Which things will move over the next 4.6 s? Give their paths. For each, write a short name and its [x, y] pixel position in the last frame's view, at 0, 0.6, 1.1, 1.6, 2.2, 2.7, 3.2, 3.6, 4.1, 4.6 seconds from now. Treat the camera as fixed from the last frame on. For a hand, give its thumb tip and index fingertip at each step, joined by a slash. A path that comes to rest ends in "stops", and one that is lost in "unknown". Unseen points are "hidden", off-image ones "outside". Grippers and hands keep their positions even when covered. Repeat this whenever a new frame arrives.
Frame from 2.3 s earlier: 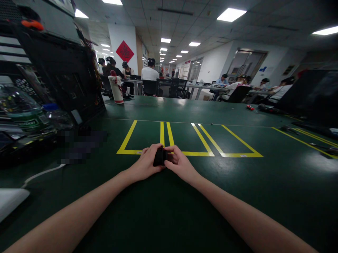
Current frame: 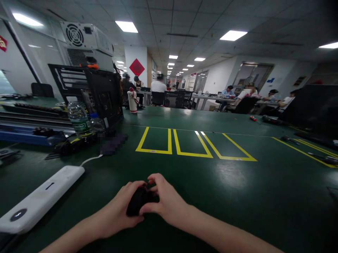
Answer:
black computer mouse: [140, 200] [58, 224] [119, 186] [171, 153] stops
right hand: [140, 213]/[146, 181] [49, 242]/[58, 218] [122, 187]/[121, 177] [175, 153]/[173, 149] [177, 151]/[176, 149] stops

